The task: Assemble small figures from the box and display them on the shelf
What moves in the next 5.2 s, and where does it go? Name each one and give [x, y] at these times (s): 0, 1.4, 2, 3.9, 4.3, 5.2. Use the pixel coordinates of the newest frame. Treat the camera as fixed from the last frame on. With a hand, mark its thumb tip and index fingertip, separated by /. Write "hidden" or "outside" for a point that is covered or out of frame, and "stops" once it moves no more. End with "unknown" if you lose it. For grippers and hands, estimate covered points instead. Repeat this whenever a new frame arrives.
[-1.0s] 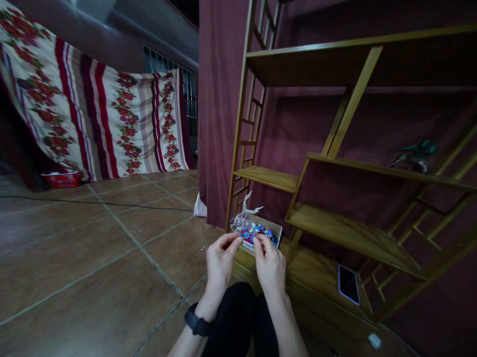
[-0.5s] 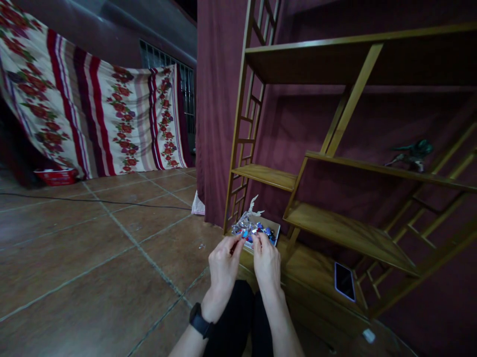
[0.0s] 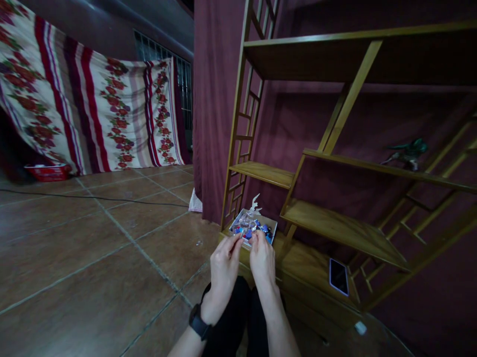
clear crystal deer figurine: [248, 222] [251, 225] [249, 224] [264, 244] [259, 236] [241, 225]
left hand: [242, 244]/[243, 236] [241, 250]/[242, 246] [242, 249]/[242, 237] [251, 257]/[253, 248] [248, 251]/[249, 250] [234, 250]/[236, 242]
right hand: [256, 237]/[251, 238] [259, 240]/[253, 240] [258, 239]/[252, 239] [250, 246]/[244, 242] [252, 243]/[249, 242] [254, 242]/[249, 243]

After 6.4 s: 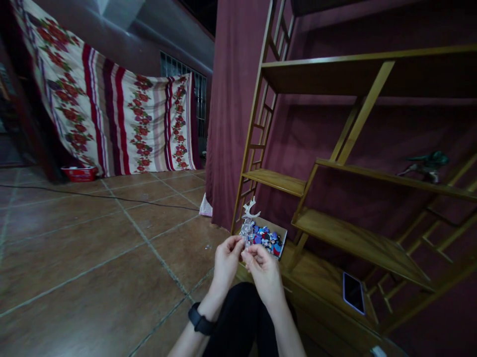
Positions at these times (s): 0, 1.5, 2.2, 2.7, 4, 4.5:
clear crystal deer figurine: [247, 228] [245, 229] [250, 228] [252, 227] [263, 231] [270, 242]
left hand: [246, 242]/[246, 242] [249, 244]/[248, 249] [245, 245]/[246, 243] [249, 245]/[250, 239] [254, 247]/[255, 244] [264, 258]/[265, 261]
right hand: [244, 254]/[243, 257] [255, 251]/[248, 247] [262, 249]/[257, 242] [266, 245]/[262, 237] [267, 249]/[264, 245] [271, 258]/[270, 256]

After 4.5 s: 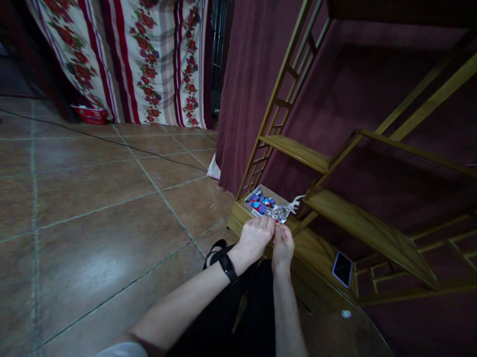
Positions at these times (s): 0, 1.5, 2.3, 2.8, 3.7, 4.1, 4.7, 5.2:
clear crystal deer figurine: [279, 213] [282, 205] [279, 205] [279, 205] [279, 202] [284, 205] [286, 206] [278, 206]
left hand: [271, 227]/[271, 229] [279, 217]/[276, 219] [284, 225]/[282, 222] [283, 218]/[280, 221] [278, 217]/[275, 217] [278, 221]/[277, 218] [277, 220]/[276, 218] [271, 216]/[269, 219]
right hand: [277, 227]/[276, 225] [278, 226]/[273, 224] [284, 225]/[278, 219] [288, 226]/[280, 219] [296, 224]/[288, 216] [293, 224]/[287, 221] [294, 226]/[286, 221] [283, 229]/[276, 223]

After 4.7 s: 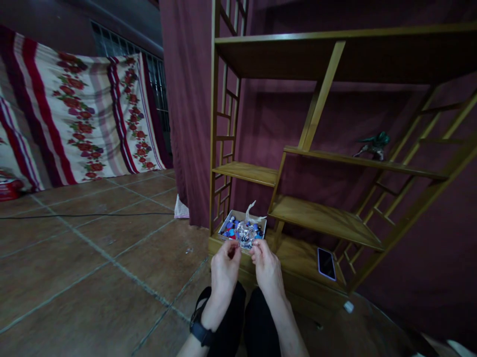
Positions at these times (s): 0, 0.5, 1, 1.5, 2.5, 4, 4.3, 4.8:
clear crystal deer figurine: [247, 231] [239, 234] [245, 233] [246, 235] [242, 237] [249, 236] [252, 238] [256, 242]
left hand: [242, 249]/[241, 246] [235, 246]/[235, 250] [236, 252]/[237, 246] [239, 259]/[240, 255] [240, 252]/[240, 254] [242, 255]/[242, 252] [245, 260]/[245, 257] [239, 256]/[241, 257]
right hand: [258, 248]/[251, 246] [247, 256]/[241, 252] [253, 253]/[248, 249] [256, 254]/[252, 251] [249, 258]/[242, 254] [258, 254]/[258, 252] [259, 254]/[259, 258] [267, 253]/[264, 257]

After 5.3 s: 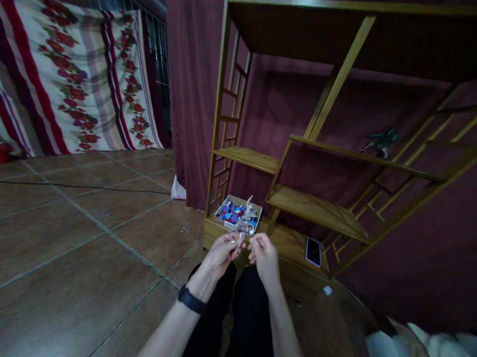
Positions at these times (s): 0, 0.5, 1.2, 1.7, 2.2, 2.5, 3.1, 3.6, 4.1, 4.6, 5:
clear crystal deer figurine: [245, 225] [245, 225] [251, 224] [253, 222] [265, 215] [276, 204] [290, 188] [294, 180] [281, 177] [275, 180] [274, 182]
left hand: [246, 239]/[243, 240] [243, 240]/[246, 236] [239, 236]/[239, 235] [247, 237]/[248, 232] [260, 228]/[261, 227] [270, 215]/[271, 216] [275, 200]/[280, 191] [285, 189]/[286, 187] [281, 185]/[280, 190] [280, 191]/[279, 196] [278, 196]/[275, 197]
right hand: [253, 240]/[250, 242] [255, 238]/[253, 241] [259, 236]/[258, 239] [262, 236]/[259, 240] [276, 236]/[273, 237] [283, 226]/[280, 225] [292, 207]/[291, 206] [300, 199]/[298, 197] [283, 195]/[279, 197] [285, 194]/[277, 196] [280, 198]/[274, 196]

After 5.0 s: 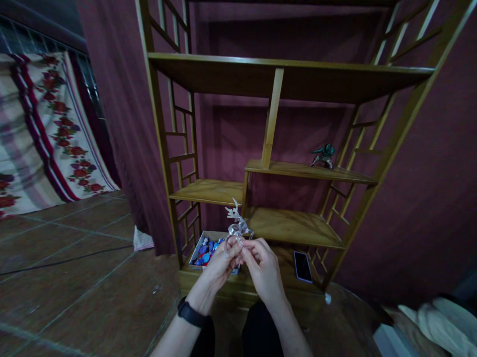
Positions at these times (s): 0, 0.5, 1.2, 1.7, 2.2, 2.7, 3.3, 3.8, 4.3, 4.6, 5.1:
clear crystal deer figurine: [238, 229] [235, 231] [235, 231] [235, 234] [240, 233] [237, 232] [244, 233] [246, 234] [243, 236] [230, 232] [220, 240]
left hand: [244, 245]/[243, 244] [243, 245]/[242, 244] [244, 245]/[244, 245] [244, 245]/[246, 245] [244, 244]/[244, 251] [238, 243]/[237, 246] [241, 249]/[242, 249] [242, 251]/[243, 248] [240, 254]/[243, 250] [229, 248]/[232, 247] [226, 252]/[230, 256]
right hand: [246, 249]/[240, 248] [247, 251]/[241, 252] [248, 254]/[242, 252] [246, 253]/[244, 255] [249, 251]/[243, 251] [258, 246]/[250, 239] [251, 245]/[254, 244] [255, 243]/[252, 245] [252, 238]/[248, 237] [241, 242]/[238, 232] [236, 243]/[232, 236]

